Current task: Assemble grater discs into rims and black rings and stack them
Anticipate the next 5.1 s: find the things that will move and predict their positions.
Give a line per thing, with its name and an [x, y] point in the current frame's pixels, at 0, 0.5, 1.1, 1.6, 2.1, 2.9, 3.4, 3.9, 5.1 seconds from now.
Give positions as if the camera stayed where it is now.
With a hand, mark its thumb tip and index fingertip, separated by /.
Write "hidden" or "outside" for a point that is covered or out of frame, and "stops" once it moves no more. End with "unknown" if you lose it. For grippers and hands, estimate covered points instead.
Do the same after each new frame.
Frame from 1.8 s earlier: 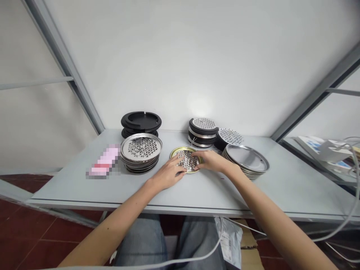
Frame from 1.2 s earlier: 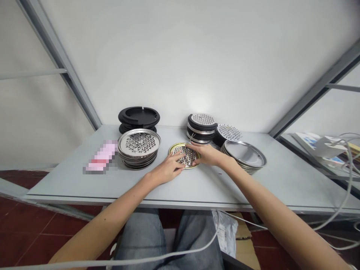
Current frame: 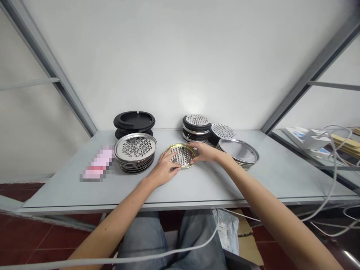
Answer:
left hand: [179, 169]/[183, 167] [178, 167]/[182, 165] [178, 167]/[183, 166] [178, 168]/[182, 161] [179, 172]/[176, 154] [182, 172]/[177, 166] stops
right hand: [191, 163]/[184, 146] [190, 164]/[186, 145] [189, 165]/[187, 150] [191, 164]/[184, 145] [195, 159]/[184, 146] [185, 169]/[181, 155] [185, 168]/[183, 151] [185, 169]/[180, 151] [184, 166]/[178, 143]

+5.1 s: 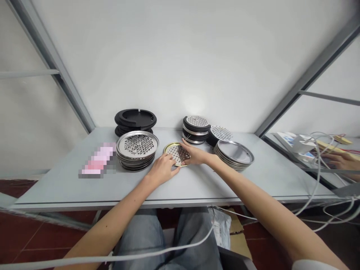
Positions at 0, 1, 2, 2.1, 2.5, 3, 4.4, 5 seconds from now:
perforated silver disc: [137, 144] [137, 144] [137, 144] [137, 144] [137, 144] [137, 144] [195, 137] [187, 146]
left hand: [179, 167]/[176, 167] [182, 170]/[176, 149] [180, 169]/[177, 149] [178, 167]/[177, 149] [174, 161]/[171, 149] [181, 163]/[186, 154] [185, 143]/[188, 143] [179, 151]/[179, 137]
right hand: [184, 165]/[178, 143] [190, 150]/[187, 149] [190, 153]/[185, 150] [190, 153]/[186, 151] [191, 153]/[188, 152] [190, 152]/[188, 151] [199, 145]/[200, 133] [199, 142]/[198, 142]

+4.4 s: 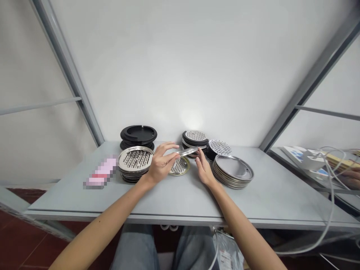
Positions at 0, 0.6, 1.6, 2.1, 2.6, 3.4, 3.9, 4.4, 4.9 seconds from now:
perforated silver disc: [188, 151] [181, 160] [181, 166] [180, 168] [180, 168] [181, 170] [182, 170] [182, 168] [184, 161]
left hand: [177, 157]/[180, 157] [172, 165]/[173, 151] [183, 180]/[170, 158] [182, 182]/[170, 156] [182, 182]/[171, 159] [181, 186]/[178, 164] [181, 187]/[179, 167] [181, 181]/[179, 166] [174, 166]/[176, 163]
right hand: [195, 159]/[196, 147] [195, 156]/[195, 156] [192, 160]/[189, 160] [192, 163]/[188, 168] [189, 163]/[189, 168] [191, 164]/[190, 164] [191, 164]/[187, 161] [192, 161]/[187, 161] [193, 162]/[192, 157]

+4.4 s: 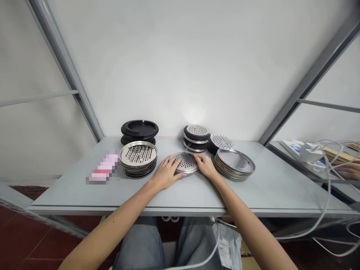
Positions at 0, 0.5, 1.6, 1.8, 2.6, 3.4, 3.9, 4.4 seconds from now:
gold-rimmed metal grater tray: hidden [187, 159] [187, 157] [184, 153] [185, 150] hidden hidden hidden
perforated silver disc: [184, 163] [187, 155] hidden hidden hidden [189, 157] [187, 168] [187, 172]
left hand: [185, 175]/[182, 160] [178, 160]/[178, 158] [180, 159]/[179, 155] [176, 155]/[176, 153] [181, 158]/[182, 162] [176, 167]/[185, 156] [175, 158]/[173, 150] [175, 159]/[178, 154]
right hand: [195, 155]/[190, 155] [196, 156]/[195, 151] [196, 155]/[193, 150] [194, 156]/[190, 156] [198, 150]/[193, 151] [199, 151]/[195, 147] [197, 160]/[192, 152] [193, 155]/[190, 153]

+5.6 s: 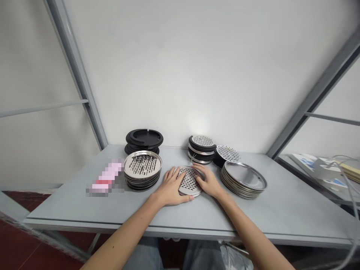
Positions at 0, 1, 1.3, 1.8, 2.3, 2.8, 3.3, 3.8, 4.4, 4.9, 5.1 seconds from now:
perforated silver disc: [190, 181] [189, 177] [191, 170] [191, 171] [193, 170] [191, 170] [191, 172] [191, 172] [193, 172] [193, 176] [195, 176]
black round holder with open rim: [144, 138] [144, 138] [144, 138] [144, 138] [144, 138] [144, 138] [145, 137] [137, 133] [155, 120] [187, 153] [190, 171]
left hand: [193, 199]/[186, 172] [191, 190]/[182, 169] [188, 178]/[182, 170] [188, 178]/[185, 171] [185, 180]/[183, 163] [150, 140]/[153, 135] [134, 143]/[138, 140] [127, 137]/[128, 137] [147, 132]/[146, 129] [173, 165]/[178, 165] [176, 183]/[182, 181]
right hand: [197, 176]/[191, 168] [193, 176]/[191, 168] [197, 179]/[197, 164] [197, 176]/[197, 165] [201, 180]/[198, 173] [199, 181]/[194, 175] [201, 185]/[195, 179] [203, 185]/[196, 179] [204, 187]/[197, 177] [199, 183]/[195, 175] [203, 177]/[201, 178]

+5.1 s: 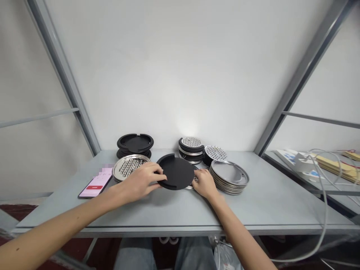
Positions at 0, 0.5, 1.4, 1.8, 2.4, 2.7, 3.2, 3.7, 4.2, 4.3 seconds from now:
perforated silver disc: [183, 176] [187, 174] [188, 172] [188, 169] [184, 173] [180, 173] stops
black round holder with open rim: [175, 172] [171, 186] [163, 193] [170, 185] [173, 173] [172, 174] [173, 174] stops
left hand: [162, 183]/[168, 181] [158, 197]/[165, 195] [147, 204]/[154, 203] [157, 196]/[167, 193] [164, 188]/[176, 173] [166, 190]/[174, 177] [171, 191]/[173, 179] [172, 192]/[174, 176] [170, 191]/[174, 179] [169, 192]/[175, 180]
right hand: [191, 176]/[190, 178] [191, 175]/[189, 174] [188, 184]/[185, 177] [194, 175]/[190, 167] [184, 188]/[179, 182] [183, 187]/[179, 180] [190, 174]/[191, 168] [191, 175]/[189, 170] stops

